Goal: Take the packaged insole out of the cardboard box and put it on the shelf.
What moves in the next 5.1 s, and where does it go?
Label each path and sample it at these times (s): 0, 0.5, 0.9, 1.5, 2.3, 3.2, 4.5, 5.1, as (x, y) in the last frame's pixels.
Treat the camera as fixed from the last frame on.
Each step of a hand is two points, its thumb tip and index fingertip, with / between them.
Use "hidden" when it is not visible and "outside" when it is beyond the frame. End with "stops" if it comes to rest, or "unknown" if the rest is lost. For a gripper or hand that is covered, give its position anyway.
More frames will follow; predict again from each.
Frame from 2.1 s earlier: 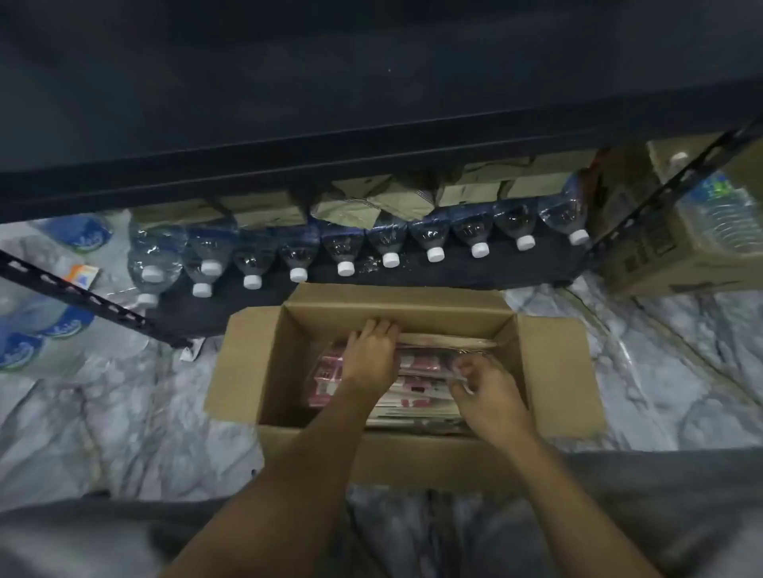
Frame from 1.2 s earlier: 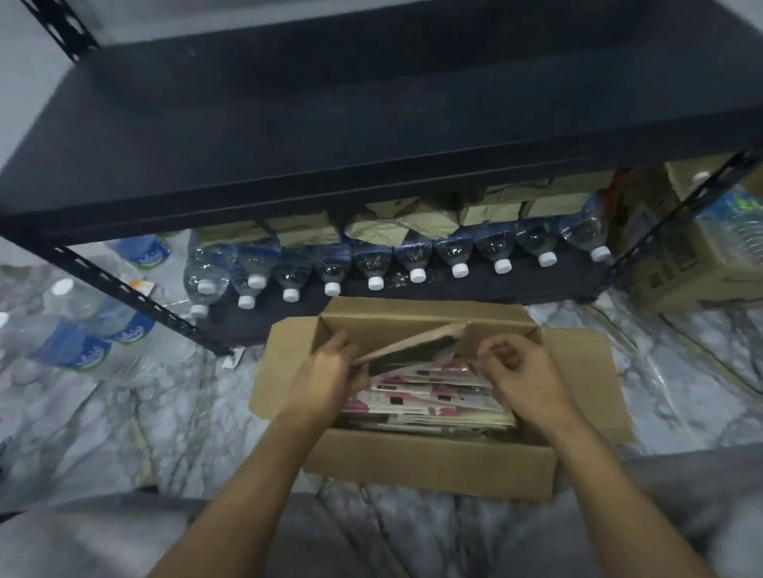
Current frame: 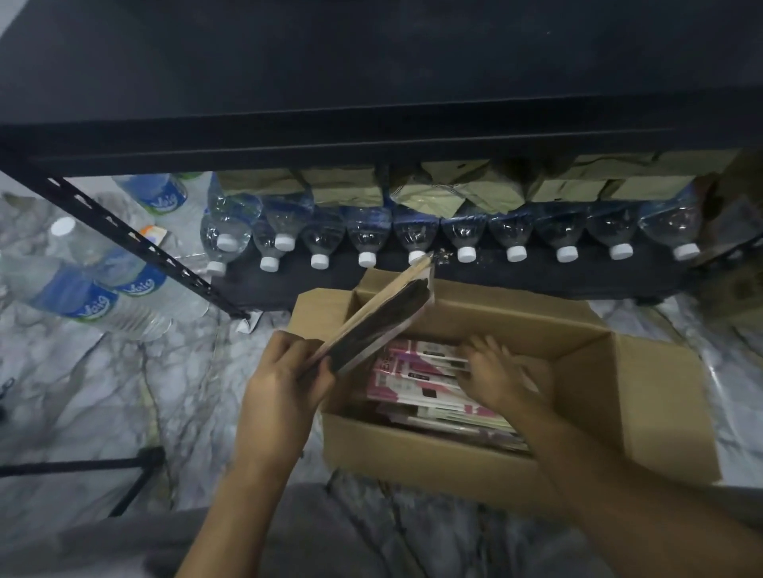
black and beige insole packs with pink label: (376, 319) (374, 316) (360, 323) outside outside outside stops
beige insole pack with purple and white card: hidden (434, 352) (451, 357) (371, 221) (301, 52) (279, 47) stops
pink and white packs of black insoles: hidden hidden hidden hidden hidden hidden (459, 371) (461, 340)
left hand: (324, 365)/(326, 356) (320, 364)/(321, 355) (306, 361)/(315, 363) outside outside/(120, 48) (426, 377)/(418, 351) (440, 367)/(456, 342) (403, 371)/(418, 341)
right hand: (456, 369)/(456, 350) (471, 362)/(464, 350) (489, 382)/(483, 368) (389, 211)/(383, 158) outside/(334, 14) (474, 368)/(475, 344) (522, 376)/(518, 372) (480, 397)/(483, 384)

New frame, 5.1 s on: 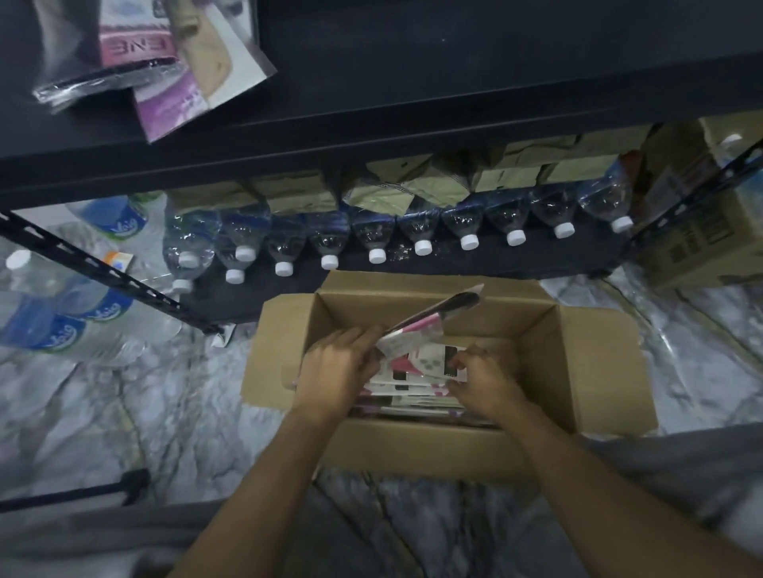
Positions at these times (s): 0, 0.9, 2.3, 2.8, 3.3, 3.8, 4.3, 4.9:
pink and white packs of black insoles: (417, 328) (405, 321) (331, 321) outside outside (99, 63) (14, 49) (14, 49)
beige insole packs with pink labels: (429, 367) (444, 359) (442, 370) (354, 89) outside (193, 7) stops
left hand: (367, 363)/(378, 333) (354, 346)/(359, 316) (295, 363)/(289, 308) outside outside outside/(11, 54) (222, 177)/(191, 120) (407, 368)/(398, 340)
right hand: (446, 380)/(448, 368) (446, 377)/(441, 356) (497, 369)/(477, 354) (455, 94)/(443, 59) outside outside/(272, 28) (342, 163)/(357, 124) (467, 367)/(473, 341)

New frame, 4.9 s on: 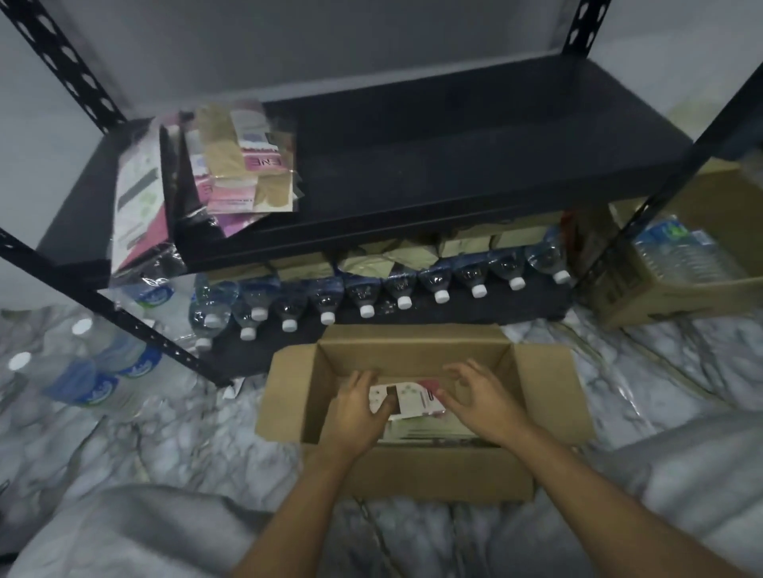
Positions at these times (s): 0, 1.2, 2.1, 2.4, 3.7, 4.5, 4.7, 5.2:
white and pink insole packs with black stripe: (409, 399) (417, 391) (426, 397) (423, 395) (425, 393) (376, 375) stops
left hand: (391, 395)/(383, 374) (386, 406)/(398, 393) (401, 427)/(412, 397) (405, 429)/(414, 388) (391, 401)/(391, 388) (338, 387)/(341, 375) stops
right hand: (436, 390)/(441, 371) (467, 405)/(466, 394) (465, 396)/(464, 385) (469, 413)/(465, 407) (471, 388)/(464, 387) (439, 411)/(441, 384) (434, 413)/(437, 394) (444, 428)/(445, 409)

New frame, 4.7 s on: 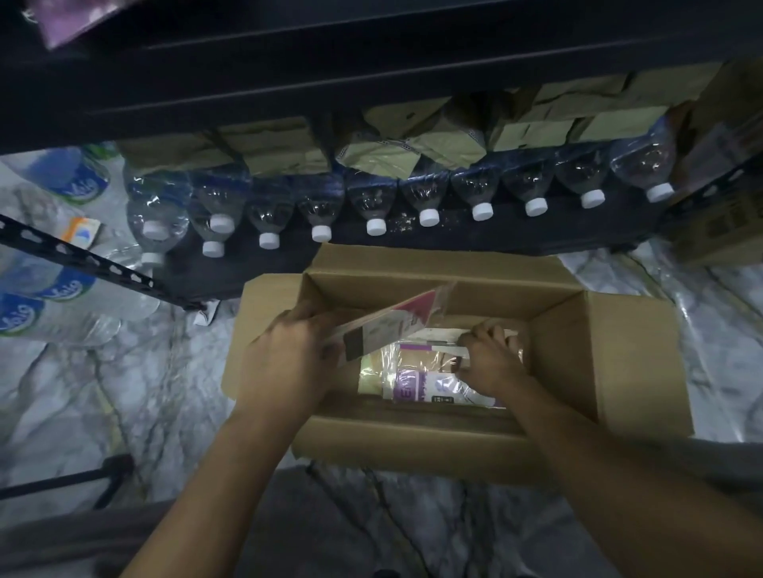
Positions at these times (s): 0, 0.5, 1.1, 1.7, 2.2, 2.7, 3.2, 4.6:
white and pink insole packs with black stripe: (387, 325) (384, 324) (349, 327) (358, 316) (371, 318) (372, 314) (371, 316) outside
bunch of purple-labelled beige insole packs: (435, 374) (441, 373) (439, 369) (446, 381) (447, 384) (444, 385) (450, 374) outside
left hand: (332, 344)/(335, 328) (328, 341)/(333, 329) (292, 360)/(300, 335) (304, 343)/(313, 324) (328, 340)/(321, 324) (325, 334)/(329, 317) (317, 341)/(326, 321) outside
right hand: (455, 364)/(459, 340) (468, 387)/(470, 362) (486, 370)/(482, 350) (481, 381)/(486, 334) (480, 377)/(484, 347) (472, 383)/(468, 351) (475, 381)/(471, 368) outside

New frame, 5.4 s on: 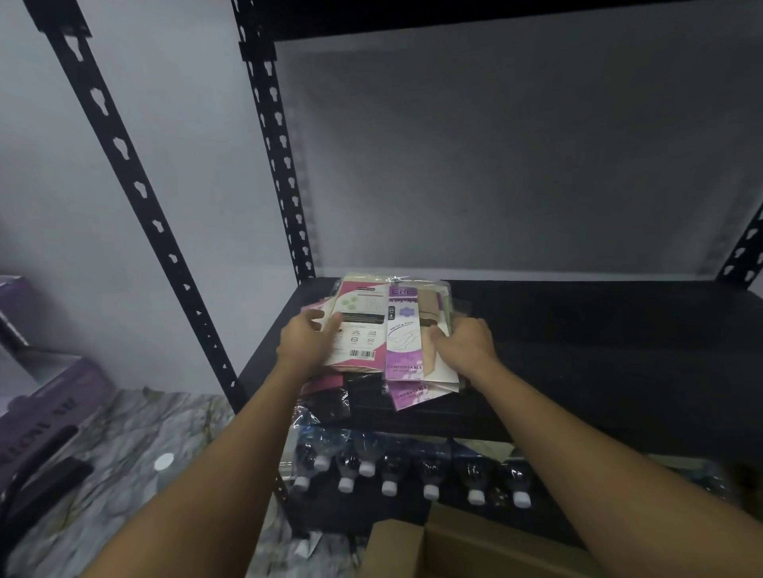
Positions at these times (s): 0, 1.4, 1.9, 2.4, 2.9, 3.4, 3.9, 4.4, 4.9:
bunch of purple-labelled beige insole packs: (417, 334) (405, 344) stops
left hand: (341, 314)/(323, 319) outside outside outside outside outside outside outside outside
right hand: (434, 325)/(445, 326) outside outside outside outside outside outside outside outside

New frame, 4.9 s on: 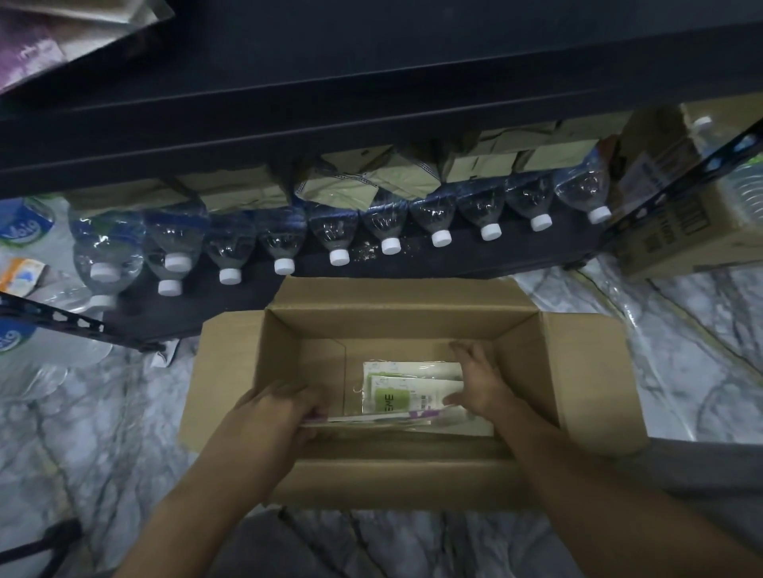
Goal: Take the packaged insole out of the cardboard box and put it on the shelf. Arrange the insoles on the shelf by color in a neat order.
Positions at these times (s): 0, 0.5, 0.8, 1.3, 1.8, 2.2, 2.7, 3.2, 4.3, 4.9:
yellow-green packs with orange insole: (381, 420) (386, 416) (376, 430) hidden hidden hidden outside hidden hidden hidden
white insole packs with green ENE label: (417, 391) (415, 393) (421, 394) (450, 388) hidden hidden outside outside outside hidden
left hand: (323, 423)/(327, 409) (325, 422)/(329, 411) (312, 420)/(320, 410) outside unknown
right hand: (442, 403)/(451, 345) (443, 402)/(455, 375) (445, 405)/(459, 385) (484, 388)/(504, 375) unknown

